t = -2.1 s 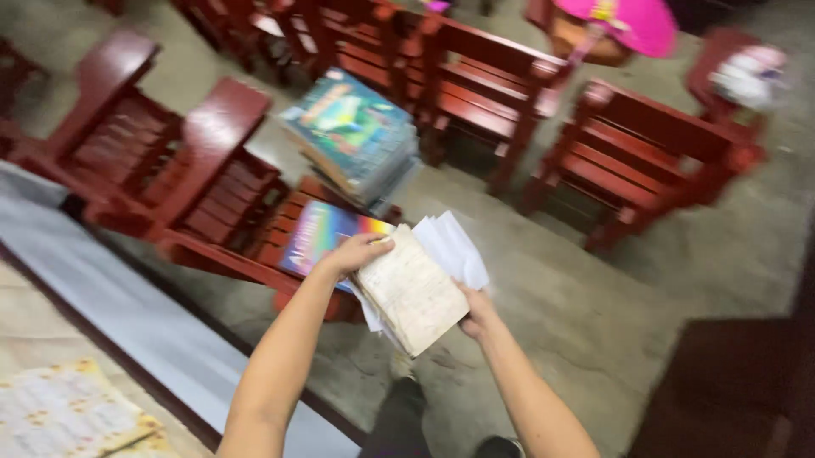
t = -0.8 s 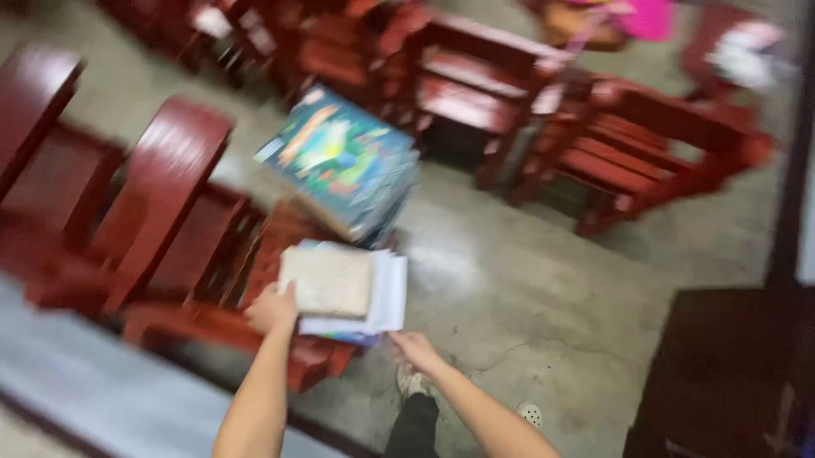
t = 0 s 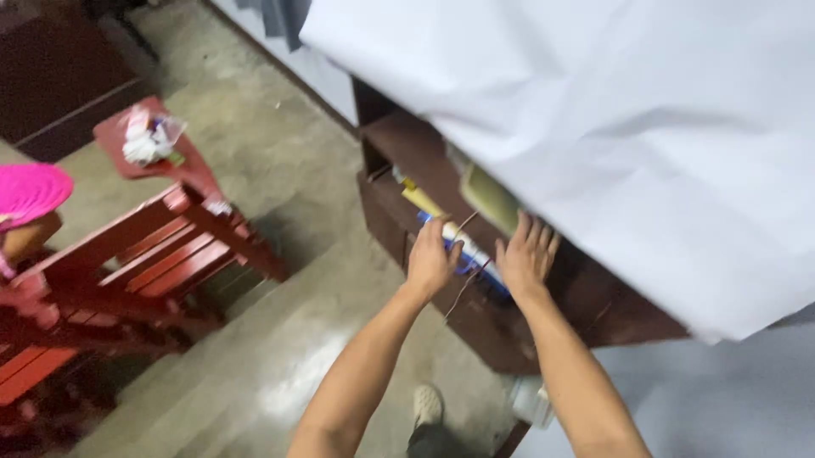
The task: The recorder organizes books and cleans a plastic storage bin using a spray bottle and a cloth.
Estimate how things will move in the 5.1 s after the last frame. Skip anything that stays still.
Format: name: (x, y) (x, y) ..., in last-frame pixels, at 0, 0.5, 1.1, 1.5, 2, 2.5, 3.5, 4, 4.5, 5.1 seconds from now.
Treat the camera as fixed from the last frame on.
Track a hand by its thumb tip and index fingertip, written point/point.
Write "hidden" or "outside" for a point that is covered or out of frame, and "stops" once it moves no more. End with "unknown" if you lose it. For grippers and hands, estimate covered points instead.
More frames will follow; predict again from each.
thin colorful book with human figure cover: (490, 200) (518, 236) (535, 276) (518, 234) (507, 236) (511, 237) (529, 252) (568, 315) (333, 233) outside
folded white and yellow papers: hidden hidden hidden hidden hidden (533, 270) (496, 257) (480, 261) (457, 267) outside
left hand: (456, 243)/(444, 214) (484, 241)/(493, 213) (541, 263)/(539, 195) (517, 185)/(496, 144) (516, 208)/(512, 167) (517, 208)/(522, 179) (549, 273)/(566, 251) (498, 317)/(508, 302) (295, 290)/(287, 281) outside
right hand: (497, 240)/(518, 207) (540, 273)/(546, 260) (542, 263)/(551, 242) (538, 231)/(546, 206) (509, 259)/(508, 247) (503, 283)/(505, 262) (508, 265)/(531, 250) (531, 301)/(538, 287) (466, 294)/(501, 267) outside

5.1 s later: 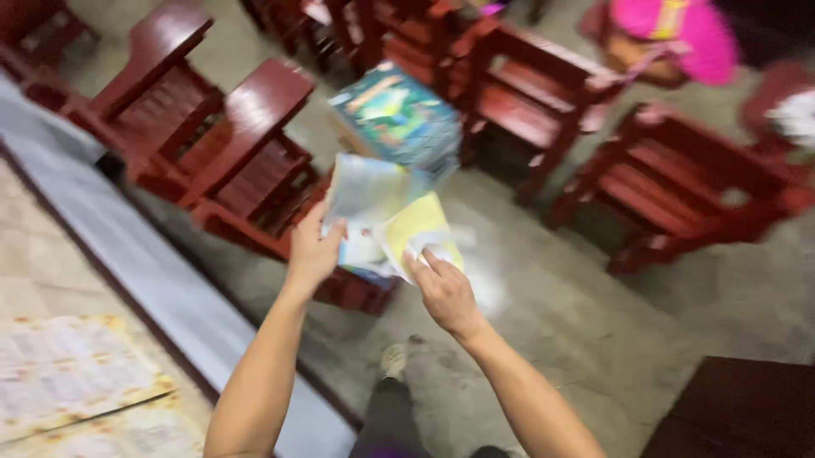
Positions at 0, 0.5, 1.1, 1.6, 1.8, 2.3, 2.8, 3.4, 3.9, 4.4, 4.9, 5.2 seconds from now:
thin colorful book with human figure cover: (367, 207) (337, 208) (350, 217) (350, 217) (350, 217) (350, 217) (350, 217) (350, 217) hidden hidden hidden hidden
small book stack with orange cover: outside outside outside outside outside outside outside (629, 341) (355, 214) (352, 195) hidden hidden
left hand: (350, 219)/(349, 198) (363, 239)/(363, 211) (388, 247)/(388, 232) (689, 414)/(722, 383) outside outside outside (599, 355)/(580, 317) (360, 230)/(334, 234) (369, 216)/(321, 213) outside outside
right hand: (424, 273)/(407, 250) (336, 245)/(339, 233) (481, 340)/(495, 315) outside outside outside outside (650, 392)/(667, 353) (391, 233)/(406, 217) (430, 240)/(458, 224) outside outside

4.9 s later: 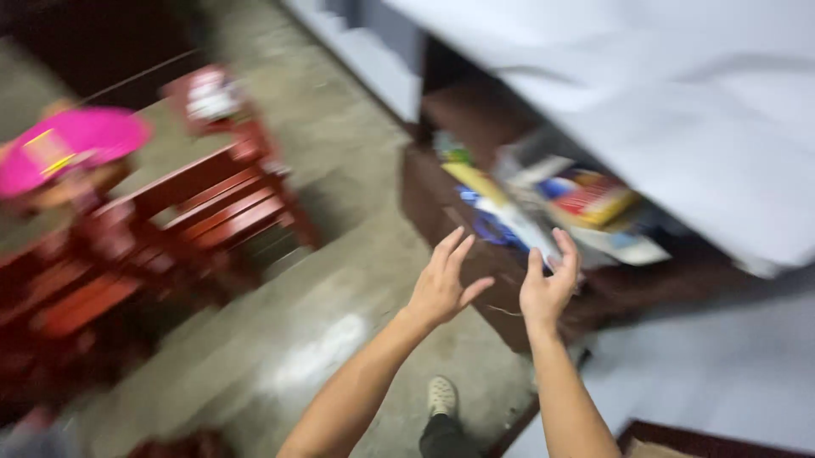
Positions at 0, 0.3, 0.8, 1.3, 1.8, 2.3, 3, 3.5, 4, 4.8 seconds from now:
Webster's English dictionary: (579, 193) (579, 193) (568, 189) (563, 180) (569, 179) (584, 173) (207, 356) outside outside hidden
left hand: (487, 282)/(464, 237) (612, 235)/(599, 202) (607, 223)/(597, 192) (600, 214)/(606, 189) (562, 197)/(533, 184) (539, 162)/(567, 175) (228, 382)/(209, 368) outside outside (582, 274)/(593, 244)
right hand: (531, 251)/(554, 233) (621, 232)/(631, 222) (646, 193)/(634, 196) (630, 193)/(615, 189) (588, 203)/(577, 200) (597, 205)/(604, 200) (280, 354)/(275, 329) outside outside (602, 237)/(629, 219)

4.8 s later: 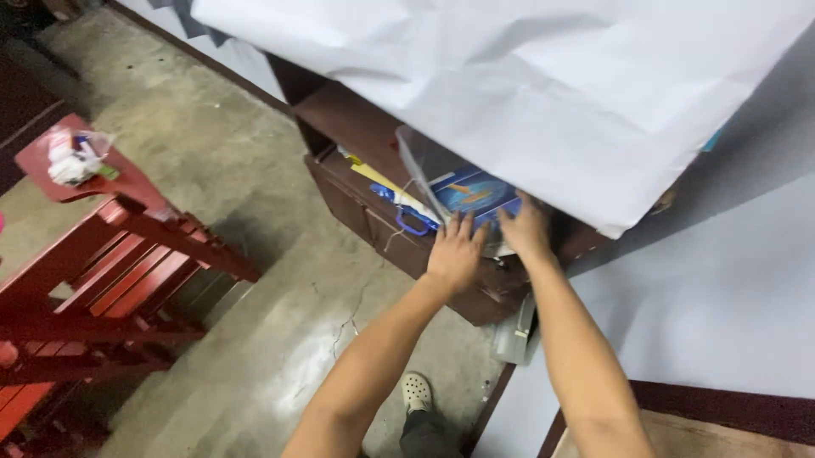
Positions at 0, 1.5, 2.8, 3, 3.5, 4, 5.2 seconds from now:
blue book with white papers: (474, 197) outside outside stops
clear plastic storage bin: (458, 188) (458, 188) (458, 188) (472, 194) (445, 198) (168, 277) outside
left hand: (482, 256)/(485, 224) outside outside (337, 336)/(314, 314) (446, 234)/(417, 239) (130, 347)/(120, 332) outside
right hand: (499, 211)/(520, 187) (180, 440)/(143, 420) (356, 316)/(376, 298) (490, 256)/(520, 260) (478, 254)/(504, 245) (273, 311)/(276, 291) outside

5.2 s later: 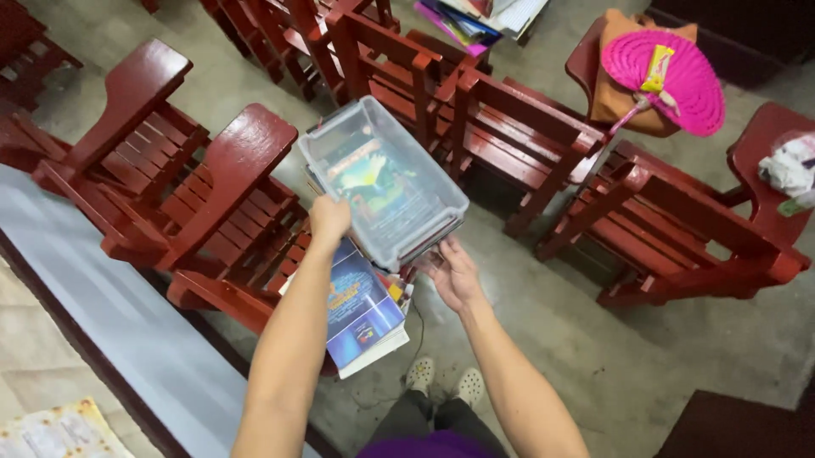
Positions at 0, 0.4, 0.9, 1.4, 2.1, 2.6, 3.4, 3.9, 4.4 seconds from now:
clear plastic storage bin: (382, 182) (379, 180) (362, 173) (364, 164) (376, 167) (366, 163) (375, 167) stops
thin red cord: (427, 251) (421, 254) (414, 248) (437, 235) (439, 238) (433, 237) (440, 243) stops
left hand: (347, 199)/(341, 201) (340, 201)/(334, 198) (342, 188)/(321, 170) (418, 245)/(427, 229) (419, 253)/(430, 237) (418, 244)/(432, 221) (416, 258)/(434, 235) (418, 263)/(433, 238) (423, 256)/(438, 233)
right hand: (445, 244)/(436, 233) (464, 238)/(456, 237) (455, 237)/(445, 235) (448, 231)/(439, 233) (452, 234)/(451, 238) (443, 232)/(440, 229) (452, 242)/(450, 242) (451, 244)/(449, 244) (459, 240)/(466, 237)

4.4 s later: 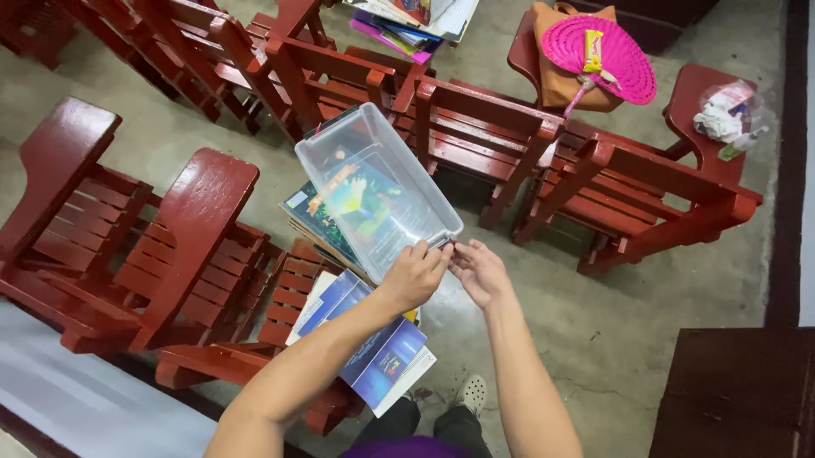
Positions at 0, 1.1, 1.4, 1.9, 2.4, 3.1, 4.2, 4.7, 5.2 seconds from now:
clear plastic storage bin: (378, 190) (379, 186) (372, 181) (355, 169) (377, 183) (373, 168) (356, 198) (351, 206) (351, 197)
thin red cord: (451, 247) (463, 242) (451, 233) (408, 287) (430, 300) (359, 262) (388, 276) (375, 283) (380, 275)
left hand: (439, 269)/(449, 243) (452, 268)/(450, 262) (435, 258)/(423, 233) (402, 240)/(395, 221) (424, 257)/(422, 234) (328, 233)/(319, 233) (348, 268)/(318, 265) (329, 270)/(303, 266) (329, 264)/(307, 262)
right hand: (465, 244)/(471, 240) (462, 243)/(474, 251) (456, 233)/(466, 244) (421, 286)/(422, 280) (445, 236)/(452, 225) (400, 223)/(417, 222) (412, 276)/(412, 276) (401, 283)/(408, 284) (400, 280)/(396, 273)

